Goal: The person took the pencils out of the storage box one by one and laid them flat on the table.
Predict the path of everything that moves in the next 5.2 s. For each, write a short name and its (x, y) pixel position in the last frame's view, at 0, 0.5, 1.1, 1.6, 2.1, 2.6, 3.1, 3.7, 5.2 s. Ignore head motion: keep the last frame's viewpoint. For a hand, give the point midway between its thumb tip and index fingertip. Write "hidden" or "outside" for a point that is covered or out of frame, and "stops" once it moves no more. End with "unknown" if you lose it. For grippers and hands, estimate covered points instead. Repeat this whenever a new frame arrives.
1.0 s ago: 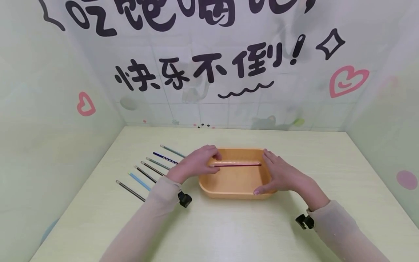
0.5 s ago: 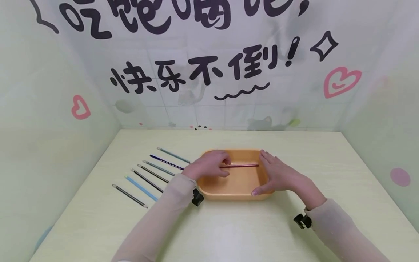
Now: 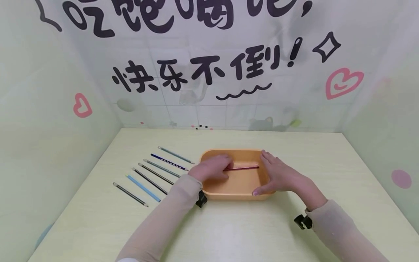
red pencil: (235, 169) (237, 178) (237, 173) (233, 167) (230, 163) (212, 164) (194, 166) (164, 173) hidden
left hand: (223, 172) (220, 176) (219, 171) (216, 166) (212, 161) (195, 160) (178, 163) (146, 170) unknown

